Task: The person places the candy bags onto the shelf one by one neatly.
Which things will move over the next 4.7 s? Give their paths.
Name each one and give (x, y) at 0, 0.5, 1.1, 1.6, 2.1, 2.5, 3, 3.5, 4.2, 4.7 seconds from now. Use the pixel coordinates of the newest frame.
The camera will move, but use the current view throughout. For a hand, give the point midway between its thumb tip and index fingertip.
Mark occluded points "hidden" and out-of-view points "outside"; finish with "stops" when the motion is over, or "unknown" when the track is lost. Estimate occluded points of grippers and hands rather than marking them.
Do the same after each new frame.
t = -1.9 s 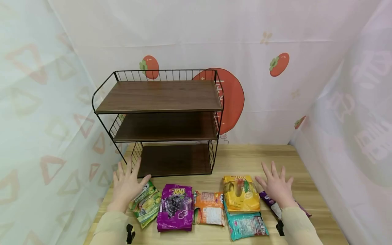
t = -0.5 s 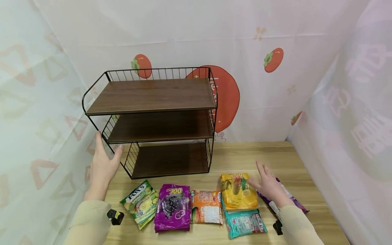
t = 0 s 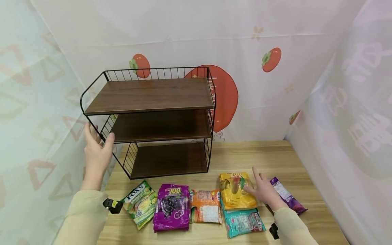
yellow mango candy bag: (238, 191) (238, 191) (237, 190) (237, 190) (237, 190) (236, 190) (235, 189) (236, 188) (242, 183) (241, 180)
left hand: (94, 127) (95, 126) (100, 129) (101, 130) stops
right hand: (246, 179) (243, 184) (243, 186) (245, 188) (245, 188) (245, 187) (243, 185) (246, 183) (251, 178) (253, 176)

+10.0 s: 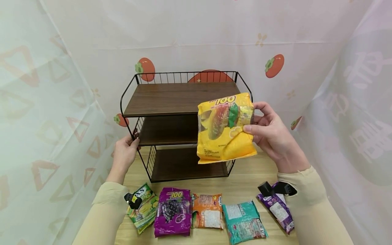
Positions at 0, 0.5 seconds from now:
yellow mango candy bag: (225, 128) (224, 116)
right hand: (245, 118) (244, 108)

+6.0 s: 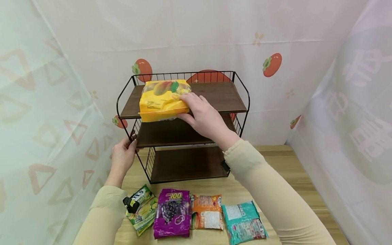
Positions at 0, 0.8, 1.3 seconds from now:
yellow mango candy bag: (165, 100) (154, 98) (153, 97)
right hand: (174, 108) (164, 103) (164, 99)

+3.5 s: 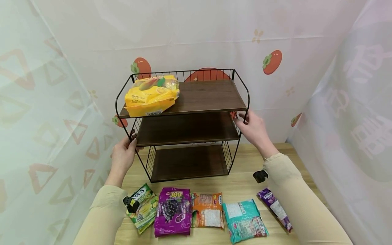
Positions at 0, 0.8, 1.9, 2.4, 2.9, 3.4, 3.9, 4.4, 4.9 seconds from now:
left hand: (133, 137) (130, 139) (165, 196) (164, 198) (164, 201) (165, 200) (166, 200) (163, 206) (166, 212)
right hand: (236, 113) (235, 123) stops

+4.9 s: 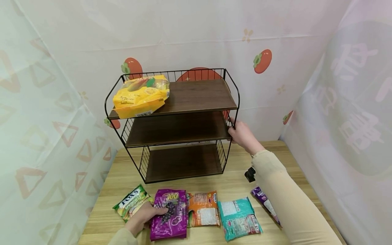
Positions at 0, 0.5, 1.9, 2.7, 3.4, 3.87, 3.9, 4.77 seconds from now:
large purple Lot 100 candy bag: (169, 214) (171, 212) (185, 199) (189, 179) (192, 163) (195, 152) (195, 152) (203, 133)
left hand: (160, 212) (158, 206) (169, 190) (170, 170) (170, 153) (170, 142) (170, 141) (177, 122)

